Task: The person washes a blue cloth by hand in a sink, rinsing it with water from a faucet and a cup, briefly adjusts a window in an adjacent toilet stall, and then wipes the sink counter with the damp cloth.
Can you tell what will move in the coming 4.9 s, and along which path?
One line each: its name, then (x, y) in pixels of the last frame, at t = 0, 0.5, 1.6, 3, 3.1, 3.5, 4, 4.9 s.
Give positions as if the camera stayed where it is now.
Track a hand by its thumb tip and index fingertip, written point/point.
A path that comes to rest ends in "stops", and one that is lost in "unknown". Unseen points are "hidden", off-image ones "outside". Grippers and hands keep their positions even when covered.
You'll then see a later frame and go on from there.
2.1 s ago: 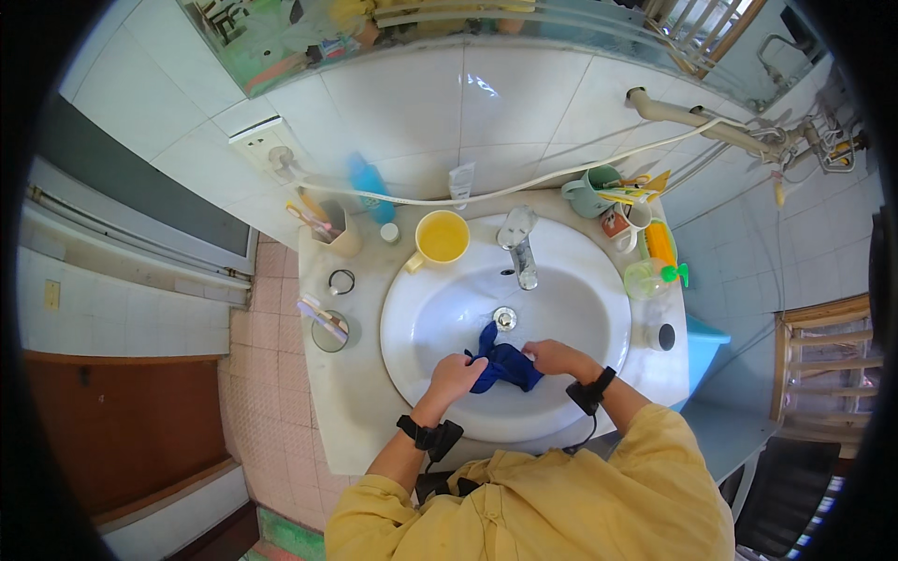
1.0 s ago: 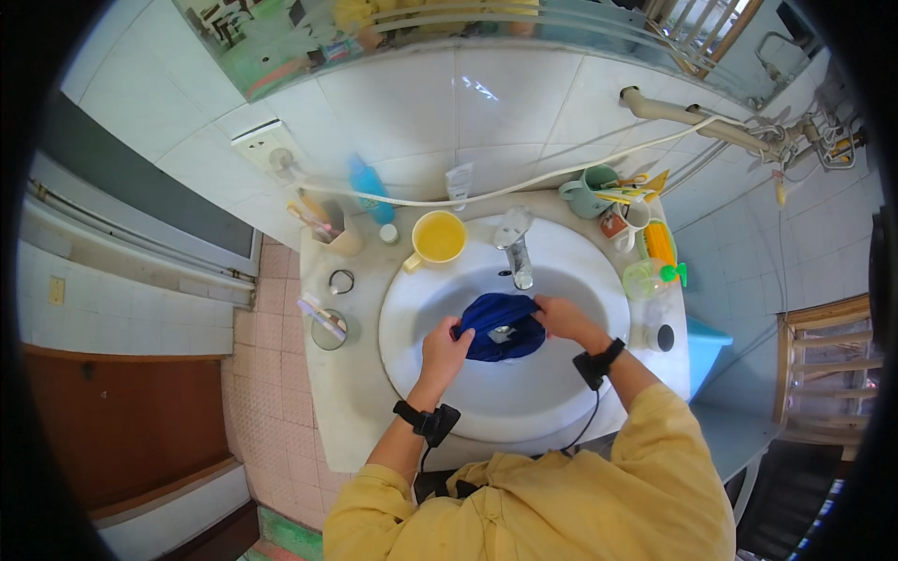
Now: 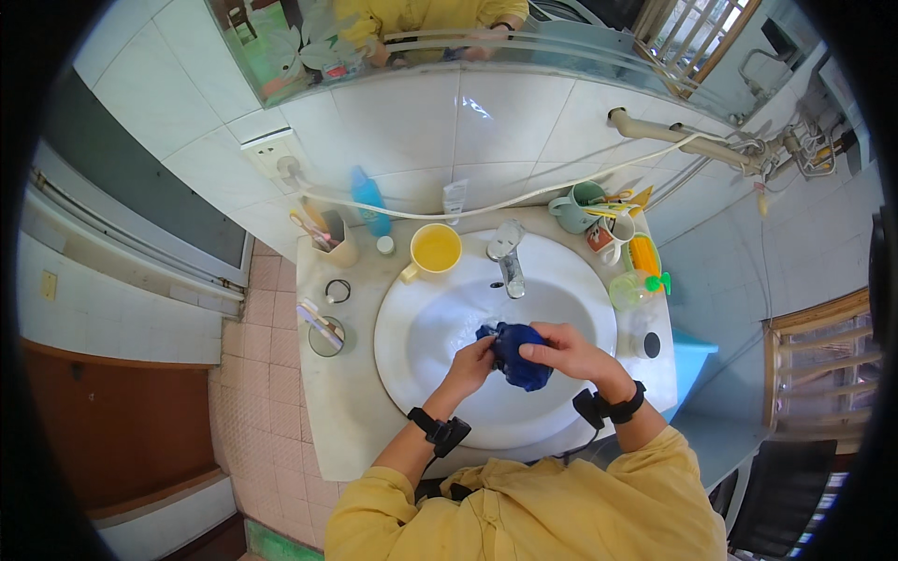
blue cloth: (519, 355) (489, 340) (494, 342) (494, 342) (494, 342) hidden hidden hidden
left hand: (492, 355)/(501, 340) (451, 351)/(447, 344) (251, 484)/(240, 469) (170, 217)/(172, 217) (181, 196)/(184, 195) (217, 111)/(217, 115) (247, 59)/(248, 60) (270, 34)/(269, 38)
right hand: (524, 354)/(519, 354) (523, 341)/(522, 329) (315, 461)/(313, 441) (188, 153)/(195, 145) (195, 127)/(202, 119) (266, 40)/(273, 33) outside outside

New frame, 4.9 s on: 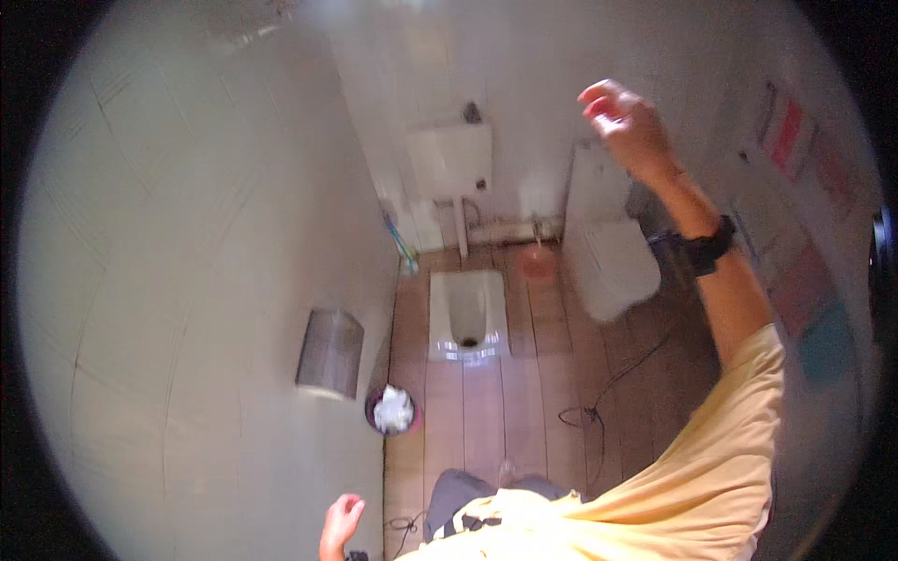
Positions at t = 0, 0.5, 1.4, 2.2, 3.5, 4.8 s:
left hand: (361, 504)/(356, 501) (365, 558)/(363, 556) (375, 536)/(376, 534) outside unknown
right hand: (595, 115)/(588, 99) (426, 71)/(436, 28) (474, 24)/outside (487, 317)/(460, 293) unknown

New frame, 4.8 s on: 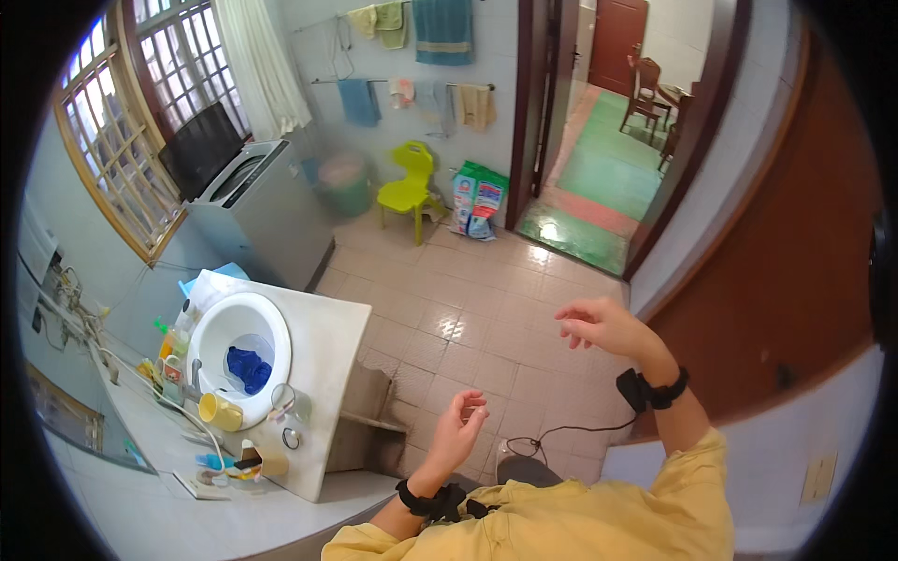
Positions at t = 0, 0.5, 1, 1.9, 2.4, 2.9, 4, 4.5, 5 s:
blue cloth: (248, 369) (248, 369) (248, 369) (248, 369) (248, 369) (285, 396) (253, 364) (252, 367) (268, 383)
left hand: (482, 411)/(479, 395) (421, 276)/(416, 271) (349, 225)/(345, 225) (267, 290)/(263, 293) (236, 352)/(236, 358) (280, 369)/(277, 387) (259, 383)/(269, 386) (253, 373)/(256, 374) (269, 365)/(266, 382)
right hand: (570, 325)/(560, 321) (412, 202)/(406, 204) (331, 163)/(326, 168) (200, 316)/(205, 324) (211, 372)/(200, 393) (216, 369)/(205, 388) (237, 345)/(241, 352) (239, 358)/(241, 365) (269, 368)/(270, 374)

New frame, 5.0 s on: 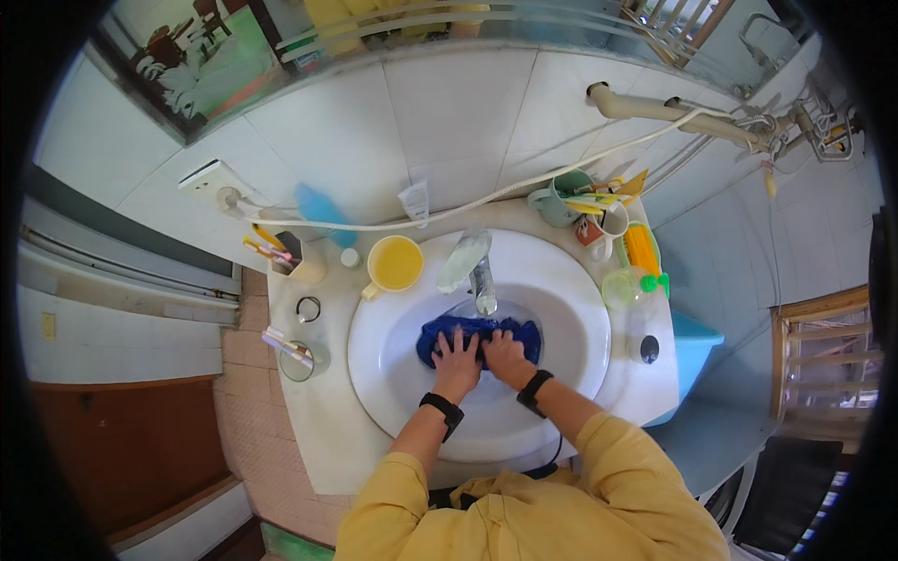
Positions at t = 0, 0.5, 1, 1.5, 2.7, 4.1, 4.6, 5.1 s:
blue cloth: (478, 337) (471, 337) (468, 370) (464, 373) (482, 340) (478, 343) (481, 332) (509, 354)
left hand: (479, 364)/(475, 338) (494, 348)/(485, 326) (469, 369)/(464, 365) (401, 379)/(396, 365) (468, 338)/(456, 312) (483, 380)/(470, 351) (480, 360)/(490, 343) (478, 361)/(480, 343)
right hand: (490, 356)/(489, 347) (491, 346)/(493, 337) (491, 374)/(491, 365) (551, 373)/(549, 367) (502, 350)/(499, 333) (488, 377)/(486, 354) (479, 353)/(483, 335) (556, 362)/(563, 339)

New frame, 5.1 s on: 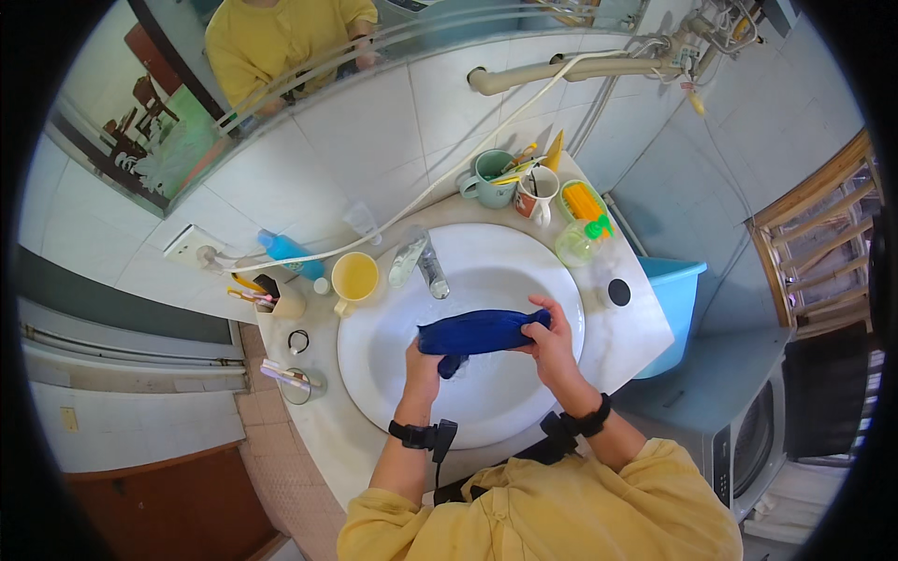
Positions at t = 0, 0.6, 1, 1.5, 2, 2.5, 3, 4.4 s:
blue cloth: (480, 332) (455, 368) (455, 374) (444, 368) (456, 366) (455, 346) (459, 347) (477, 321)
left hand: (454, 346)/(453, 330) (431, 360)/(441, 332) (440, 356)/(445, 340) (449, 348)/(443, 355) (440, 348)/(424, 347) (472, 374)/(467, 344) (453, 357)/(444, 343) (415, 381)/(412, 375)
right hand: (523, 326)/(524, 304) (464, 356)/(445, 361) (458, 363)/(446, 377) (436, 391)/(453, 372) (454, 362)/(454, 343) (477, 348)/(470, 332) (475, 340)/(485, 327) (540, 365)/(539, 357)

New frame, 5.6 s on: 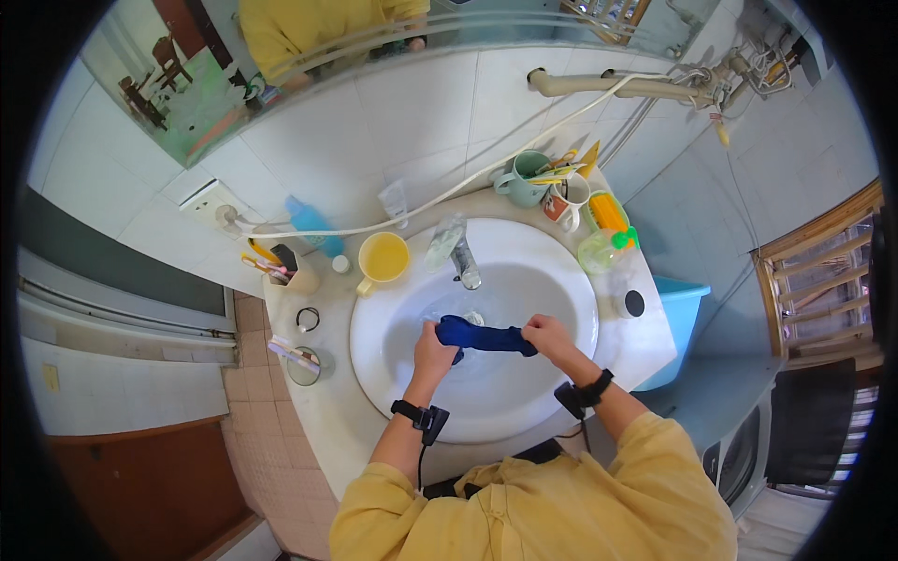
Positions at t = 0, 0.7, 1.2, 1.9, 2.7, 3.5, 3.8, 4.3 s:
blue cloth: (484, 338) (472, 333) (457, 339) (417, 345) (441, 347) (462, 357) (465, 353) (475, 375)
left hand: (459, 341)/(444, 330) (474, 367)/(463, 329) (464, 348)/(446, 327) (430, 346)/(410, 331) (445, 346)/(432, 332) (468, 337)/(461, 335) (466, 335)/(454, 330) (462, 344)/(471, 345)
right hand: (527, 330)/(527, 335) (479, 337)/(479, 327) (477, 321)/(467, 285) (491, 329)/(479, 321) (468, 317)/(457, 343) (460, 381)/(462, 356) (465, 377)/(473, 364) (488, 371)/(459, 386)

